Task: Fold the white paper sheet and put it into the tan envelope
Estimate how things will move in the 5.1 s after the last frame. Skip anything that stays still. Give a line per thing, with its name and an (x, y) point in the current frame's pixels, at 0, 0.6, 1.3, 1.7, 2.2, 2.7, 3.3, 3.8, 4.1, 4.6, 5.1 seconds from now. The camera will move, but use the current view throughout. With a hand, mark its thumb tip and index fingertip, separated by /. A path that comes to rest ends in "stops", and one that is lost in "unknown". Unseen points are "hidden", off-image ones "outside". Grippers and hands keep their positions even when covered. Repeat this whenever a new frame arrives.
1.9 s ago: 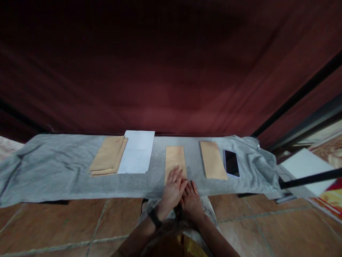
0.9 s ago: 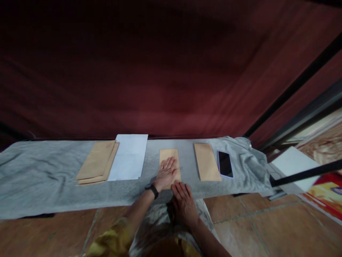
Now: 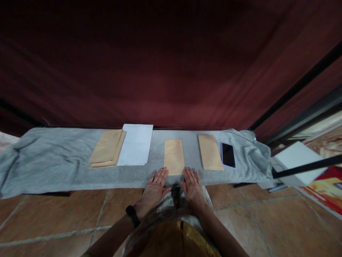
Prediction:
tan envelope: (174, 156) (174, 156) (181, 153) (183, 156) (176, 157) (177, 156) (177, 156) (177, 156) (177, 156) (178, 153) (186, 149)
left hand: (169, 188)/(169, 173) (167, 182)/(167, 173) (180, 169)/(179, 161) (182, 171)/(175, 160) (170, 169)/(171, 161) (182, 151)/(180, 144) (182, 161)/(185, 153) (178, 183)/(181, 171) (176, 183)/(178, 171) stops
right hand: (182, 183)/(183, 171) (178, 184)/(178, 172) (187, 172)/(183, 164) (187, 171)/(184, 174) (183, 179)/(182, 168) (184, 180)/(182, 168) (183, 181)/(182, 169) (187, 176)/(183, 168) (189, 170)/(187, 165) (187, 168)/(187, 165) (200, 163)/(200, 160)

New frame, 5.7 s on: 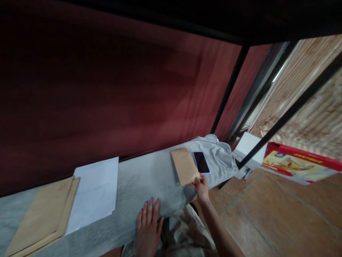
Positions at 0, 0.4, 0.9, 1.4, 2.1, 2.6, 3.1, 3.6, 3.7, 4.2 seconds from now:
white paper sheet: (95, 192) (95, 192) (95, 192) (95, 192) (97, 198) (117, 195) (149, 191) (149, 190) stops
left hand: (158, 218)/(158, 202) (159, 218)/(158, 203) (159, 219)/(158, 204) (158, 218)/(157, 204) (115, 218)/(110, 215) (124, 230)/(132, 215) (123, 246)/(136, 223) (121, 235)/(135, 214) (117, 241)/(131, 219) (114, 236)/(128, 217)
right hand: (196, 176)/(198, 175) (197, 175)/(200, 172) (197, 175)/(198, 176) (196, 176)/(197, 177) (176, 195)/(173, 193) (176, 195)/(172, 193) (170, 202)/(161, 195) (171, 204)/(163, 199) (172, 204)/(164, 199) (168, 206)/(160, 200)

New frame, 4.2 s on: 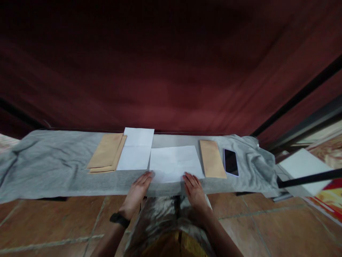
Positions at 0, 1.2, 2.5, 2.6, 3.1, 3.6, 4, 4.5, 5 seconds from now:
white paper sheet: (175, 163) (174, 163) (173, 165) (173, 166) (174, 167) (168, 177) (166, 172) (180, 173) (177, 162)
left hand: (143, 186)/(154, 178) (155, 187)/(164, 178) (149, 188)/(159, 181) (148, 188)/(159, 182) (146, 188)/(155, 182) (148, 204)/(159, 195) (143, 190)/(152, 180) (163, 195)/(171, 188) (163, 190)/(171, 182)
right hand: (187, 186)/(181, 177) (187, 187)/(183, 177) (193, 188)/(189, 177) (196, 186)/(191, 177) (202, 186)/(194, 180) (184, 185)/(174, 179) (184, 166)/(176, 163) (197, 169)/(195, 163) (192, 158)/(189, 154)

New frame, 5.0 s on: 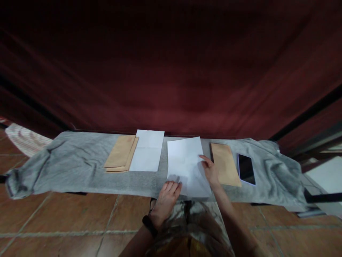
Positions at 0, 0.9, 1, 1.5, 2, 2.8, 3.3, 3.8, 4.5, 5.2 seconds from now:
left hand: (173, 193)/(181, 185) (186, 174)/(182, 163) (185, 174)/(181, 163) (177, 174)/(174, 163) (182, 176)/(181, 164) (175, 177)/(173, 165) (176, 175)/(173, 164) (181, 172)/(179, 162) (184, 163)/(183, 153) (178, 151)/(176, 144)
right hand: (203, 163)/(200, 157) (185, 175)/(183, 164) (186, 174)/(185, 164) (195, 175)/(200, 164) (192, 177)/(193, 166) (197, 178)/(201, 167) (197, 182)/(201, 170) (192, 174)/(194, 164) (192, 164)/(193, 155) (191, 149)/(193, 143)

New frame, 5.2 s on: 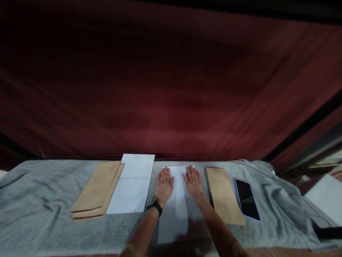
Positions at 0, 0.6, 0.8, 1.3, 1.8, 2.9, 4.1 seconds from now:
left hand: (171, 178)/(169, 169) (171, 178)/(167, 169) (171, 178)/(167, 169) (171, 178)/(168, 169) (190, 210)/(186, 194) (161, 225)/(159, 207) (192, 193)/(189, 179)
right hand: (185, 176)/(187, 168) (187, 174)/(191, 167) (184, 177)/(185, 169) (185, 202)/(187, 189) (191, 207)/(191, 192) (195, 223)/(197, 205) (191, 212)/(194, 197)

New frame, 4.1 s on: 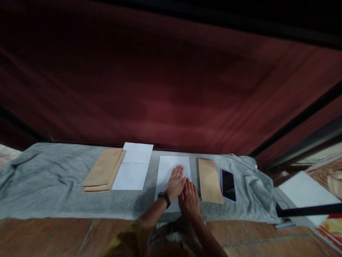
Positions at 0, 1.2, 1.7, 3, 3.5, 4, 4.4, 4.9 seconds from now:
white paper sheet: (174, 181) (174, 181) (174, 181) (174, 188) (168, 198) (170, 186) stops
left hand: (183, 178)/(182, 168) (168, 188)/(168, 176) (168, 191)/(167, 179) (159, 192)/(155, 187) (148, 210)/(147, 193) (151, 197)/(151, 193) (152, 193)/(151, 196) (155, 192)/(155, 188)
right hand: (181, 193)/(185, 182) (179, 186)/(181, 177) (180, 169)/(181, 162) (192, 198)/(193, 189) (190, 209)/(185, 203) (188, 190)/(187, 190) (188, 189)/(188, 189) (187, 189)/(188, 183)

